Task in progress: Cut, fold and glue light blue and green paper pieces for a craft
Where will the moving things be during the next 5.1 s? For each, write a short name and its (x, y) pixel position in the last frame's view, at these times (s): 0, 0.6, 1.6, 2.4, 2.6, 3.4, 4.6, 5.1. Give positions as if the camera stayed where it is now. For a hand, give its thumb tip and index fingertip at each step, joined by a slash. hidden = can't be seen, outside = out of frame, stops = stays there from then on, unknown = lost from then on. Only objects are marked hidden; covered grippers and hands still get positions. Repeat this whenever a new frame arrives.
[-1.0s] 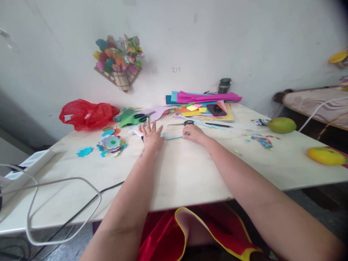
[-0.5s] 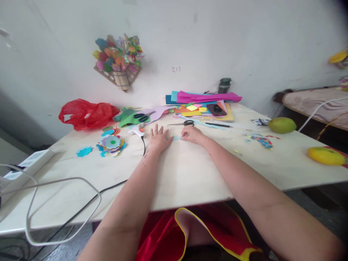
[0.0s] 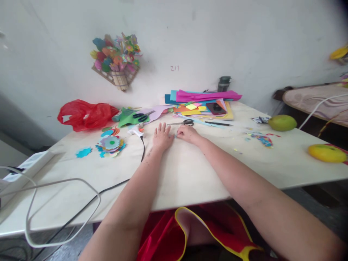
light blue paper strip: (176, 136) (177, 136) (178, 136) (179, 136) (159, 134) stops
left hand: (172, 135)/(169, 127) (174, 136)/(172, 130) (175, 135)/(172, 130) (176, 135)/(176, 127) (180, 135)/(176, 129) (182, 134)/(176, 129) (183, 134)/(180, 127) unknown
right hand: (177, 136)/(178, 136) (181, 135)/(181, 136) (182, 135)/(182, 135) (182, 135)/(184, 134) (182, 135)/(184, 135) (185, 135)/(188, 135) (186, 136)/(189, 138) (188, 137)/(190, 136)

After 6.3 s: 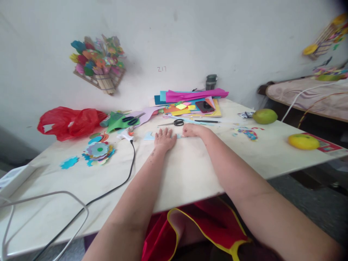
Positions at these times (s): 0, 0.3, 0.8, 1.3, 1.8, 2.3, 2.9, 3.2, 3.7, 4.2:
light blue paper strip: (151, 136) (174, 135) (175, 135) (177, 134) (174, 136) (169, 137) (168, 135) (167, 130) (166, 126) (163, 126)

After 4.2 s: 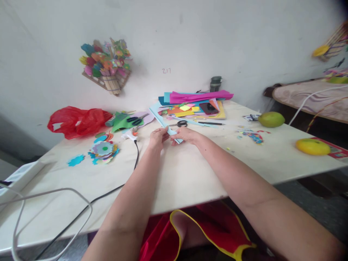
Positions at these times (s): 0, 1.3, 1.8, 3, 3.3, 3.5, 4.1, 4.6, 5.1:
light blue paper strip: (167, 127) (178, 135) (179, 142) (113, 134) (107, 122) (139, 130) (157, 137) stops
white hot glue gun: (130, 136) (130, 136) (130, 136) (125, 134) (139, 121) (160, 112) (178, 120) (176, 123) (173, 126)
left hand: (169, 127)/(166, 130) (180, 139)/(176, 141) (182, 145)/(178, 146) (115, 134)/(114, 137) (110, 123)/(112, 126) (141, 132)/(139, 134) (154, 139)/(153, 139) stops
right hand: (170, 138)/(172, 140) (175, 127)/(176, 128) (184, 121)/(183, 123) (130, 138)/(130, 135) (145, 126)/(144, 122) (158, 118)/(162, 117) (171, 124)/(174, 125) (169, 126)/(173, 130) (168, 131)/(174, 134)

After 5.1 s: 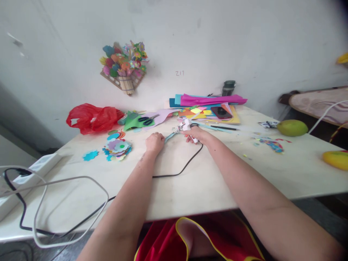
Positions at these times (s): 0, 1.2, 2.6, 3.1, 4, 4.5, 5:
light blue paper strip: (169, 136) (170, 136) (170, 136) (169, 137) (168, 138) (162, 144) (162, 144)
left hand: (163, 139)/(164, 140) (164, 138)/(164, 139) (163, 138)/(164, 140) (164, 138)/(164, 139) (164, 138)/(164, 139) (157, 145)/(156, 145) (158, 144)/(157, 144)

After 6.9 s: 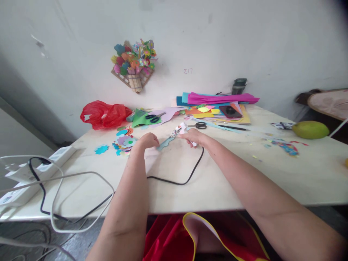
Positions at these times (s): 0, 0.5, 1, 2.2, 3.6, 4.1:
white hot glue gun: (182, 129) (180, 130) (179, 131) (178, 131) (174, 133) (173, 133)
right hand: (178, 136)/(183, 139) (176, 137)/(182, 140) (175, 138)/(182, 141) (175, 138)/(182, 142) (171, 140)/(177, 143) (170, 141)/(176, 143)

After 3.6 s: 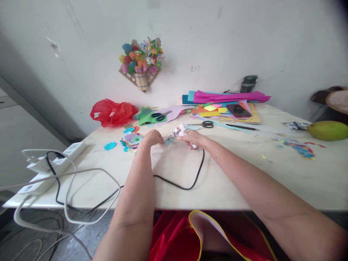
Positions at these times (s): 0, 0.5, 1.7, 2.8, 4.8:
light blue paper strip: (168, 142) (167, 142) (167, 142) (174, 136) (174, 136)
white hot glue gun: (181, 131) (180, 131) (178, 132) (179, 123) hidden
left hand: (162, 143)/(162, 142) (162, 143)/(163, 142) (161, 143)/(162, 142) (146, 129)/(148, 124) unknown
right hand: (177, 138)/(184, 141) (176, 139)/(182, 142) (174, 140)/(182, 143) (179, 132)/(177, 129) (187, 123)/(182, 122)

